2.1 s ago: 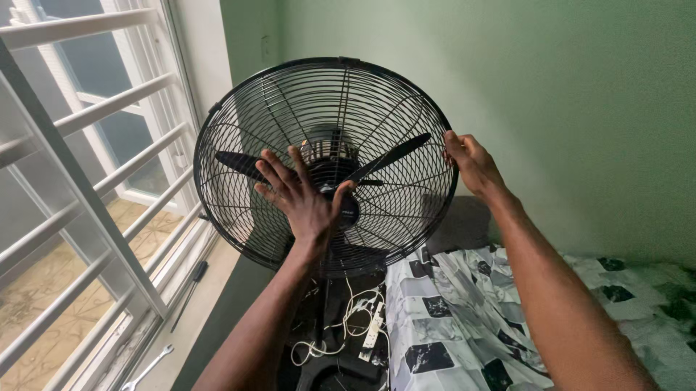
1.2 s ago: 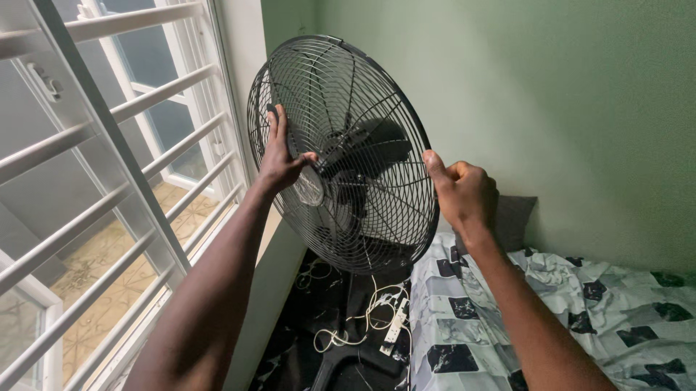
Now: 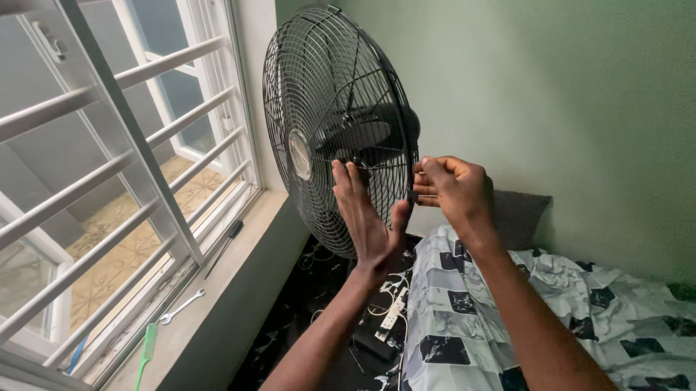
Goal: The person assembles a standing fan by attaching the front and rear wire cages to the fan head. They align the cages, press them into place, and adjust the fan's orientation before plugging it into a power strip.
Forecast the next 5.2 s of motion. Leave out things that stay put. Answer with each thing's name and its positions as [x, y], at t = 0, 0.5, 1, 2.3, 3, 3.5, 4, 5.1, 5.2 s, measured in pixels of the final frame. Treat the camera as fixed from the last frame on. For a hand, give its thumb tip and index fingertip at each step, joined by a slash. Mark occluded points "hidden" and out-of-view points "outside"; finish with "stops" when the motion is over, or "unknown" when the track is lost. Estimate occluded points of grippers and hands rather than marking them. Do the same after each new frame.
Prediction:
black standing fan with wire cage: [340, 139] [334, 137] [322, 134] [289, 140] [291, 135] [293, 136] [295, 137] [309, 133] [312, 133]
left hand: [399, 199]/[344, 163] [406, 201]/[383, 169] [388, 190]/[373, 159] [349, 191]/[332, 164] [356, 197]/[297, 179] [356, 202]/[303, 179] [356, 204]/[306, 182] [366, 208]/[325, 174] [347, 207]/[324, 171]
right hand: [426, 159]/[417, 169] [413, 164]/[406, 165] [398, 168]/[387, 157] [343, 192]/[349, 158] [355, 175]/[361, 148] [358, 158]/[359, 146] [373, 158]/[354, 149] [347, 138]/[389, 117] [328, 143]/[387, 110]

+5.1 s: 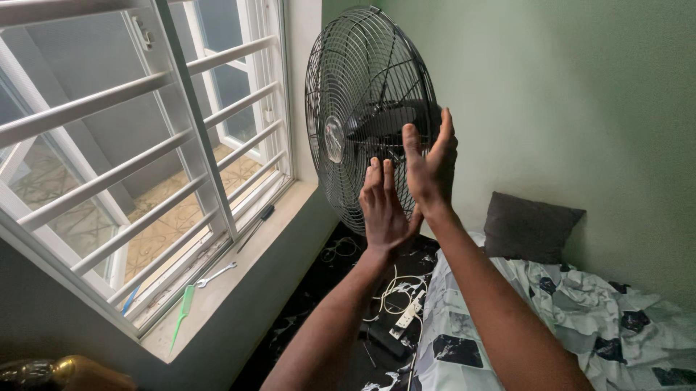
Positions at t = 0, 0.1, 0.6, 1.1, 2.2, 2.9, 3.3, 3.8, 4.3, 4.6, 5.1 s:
black standing fan with wire cage: [371, 125] [375, 125] [392, 125] [395, 127] [419, 142] [408, 140] [385, 149] [390, 138] [401, 139] [399, 126] [403, 119]
left hand: [419, 200]/[384, 163] [400, 198]/[382, 161] [366, 114]/[348, 92] [373, 100]/[351, 79] [305, 102]/[296, 94] [291, 175]/[273, 176] [288, 198]/[272, 187] [275, 178]/[269, 176] [294, 173]/[278, 173] [287, 169]/[279, 174] [228, 133]/[276, 142]
right hand: [407, 131]/[448, 114] [390, 134]/[449, 106] [398, 155]/[465, 105] [415, 161]/[483, 107] [519, 162]/[564, 98] [338, 185]/[328, 169] [255, 180]/[238, 135] [287, 156]/[265, 103] [325, 148]/[291, 82] [307, 153]/[265, 95] [278, 146]/[242, 93]

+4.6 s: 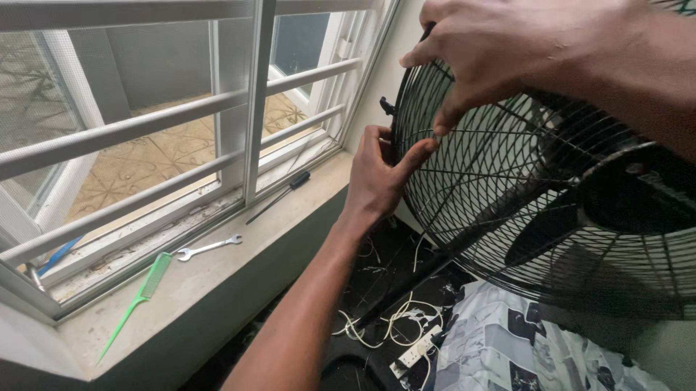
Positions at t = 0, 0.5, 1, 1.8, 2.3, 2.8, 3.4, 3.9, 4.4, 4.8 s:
black standing fan with wire cage: [604, 147] [589, 136] [604, 140] [590, 156] [590, 153] [597, 160] [604, 159] [606, 171] [619, 173] [625, 181]
left hand: [432, 147]/[396, 145] [361, 78]/[392, 107] [356, 86]/[409, 108] [373, 104]/[425, 109] [365, 110]/[430, 128] [371, 118]/[431, 124] [385, 115]/[433, 128] [432, 88]/[466, 113] [443, 92]/[467, 114] [373, 158]/[397, 179]
right hand: [447, 135]/[423, 49] [419, 115]/[399, 37] [429, 129]/[412, 45] [440, 141]/[412, 52] [443, 128]/[418, 49] [443, 134]/[416, 73] [446, 153]/[415, 84] [452, 152]/[430, 78] [465, 150]/[451, 89] [453, 178]/[420, 107]

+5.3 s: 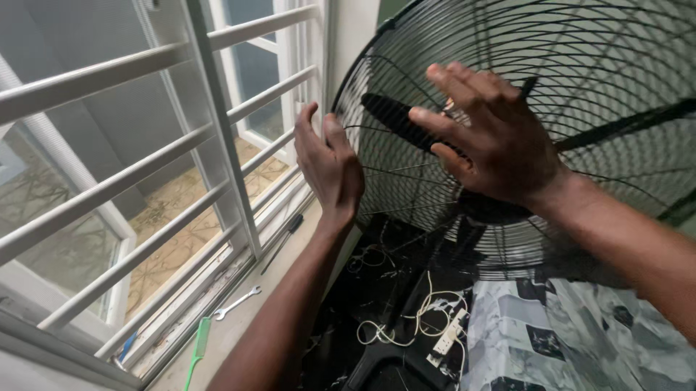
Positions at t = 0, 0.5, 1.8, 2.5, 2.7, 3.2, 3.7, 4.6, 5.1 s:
black standing fan with wire cage: [506, 136] [494, 164] [349, 205] [379, 225] [401, 221] [422, 229] [414, 193] [409, 141] [403, 158]
left hand: [330, 120]/[313, 104] [421, 140]/[378, 96] [302, 282]/[311, 267] [288, 259]/[276, 257] [291, 228]/[319, 234] [327, 226]/[347, 224] [339, 205]/[369, 199] [328, 181]/[359, 187] [327, 182]/[357, 181]
right hand: [433, 152]/[414, 119] [624, 153]/outside [473, 281]/[467, 274] [472, 288]/[467, 290] [465, 306]/[463, 309] [490, 282]/[487, 283] [468, 274]/[473, 245] [464, 258]/[539, 199] [457, 252]/[531, 206]

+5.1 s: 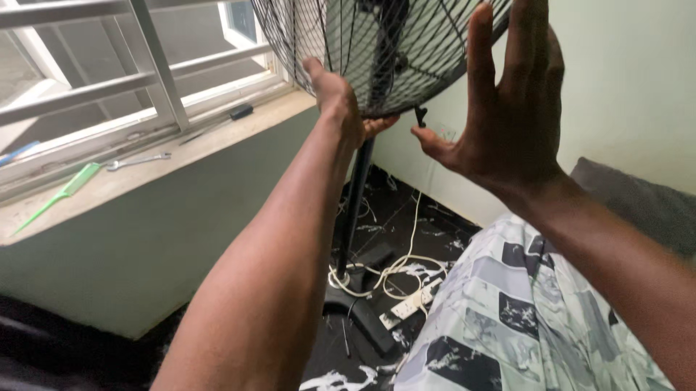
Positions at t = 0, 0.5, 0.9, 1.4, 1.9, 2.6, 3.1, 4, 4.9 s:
black standing fan with wire cage: [381, 20] [380, 63] [383, 56] [400, 10] [419, 12] [430, 14] [442, 30] [457, 19] [449, 27]
left hand: [308, 56]/[350, 84] [308, 49]/[355, 80] [309, 56]/[352, 83] [317, 63]/[359, 90] [331, 67]/[357, 94] [337, 94]/[364, 122] [343, 89]/[357, 121] [350, 104]/[371, 118] [342, 122]/[350, 138]
right hand: [427, 135]/[487, 24] [442, 119]/[473, 34] [438, 137]/[516, 57] [446, 131]/[462, 83] [488, 142]/[472, 77] [487, 156]/[479, 96] [522, 170]/[473, 103] [540, 174]/[498, 125] [518, 179]/[498, 137]

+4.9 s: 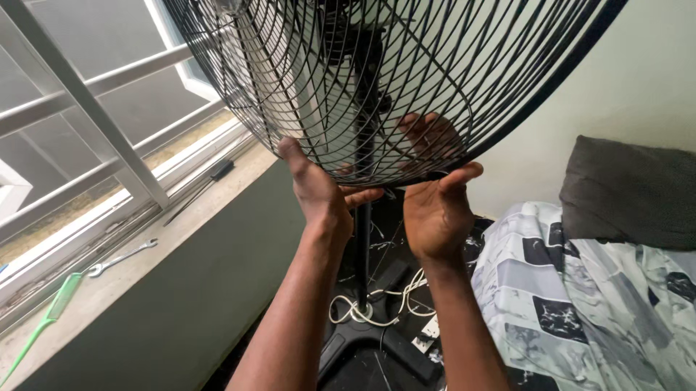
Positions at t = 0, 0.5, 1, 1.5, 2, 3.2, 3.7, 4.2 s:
black standing fan with wire cage: [364, 27] [389, 49] [396, 100] [413, 101] [408, 83] [466, 107] [471, 114] [458, 114]
left hand: [280, 142]/[301, 152] [306, 135]/[326, 152] [341, 196]/[315, 195] [359, 218]/[347, 216] [338, 99]/[324, 97] unknown
right hand: [458, 176]/[435, 133] [464, 173]/[439, 132] [460, 206]/[511, 195] [442, 205]/[528, 209] [436, 137]/[537, 117] [517, 168]/[644, 153] [550, 172]/[661, 135] [547, 167]/[648, 142]

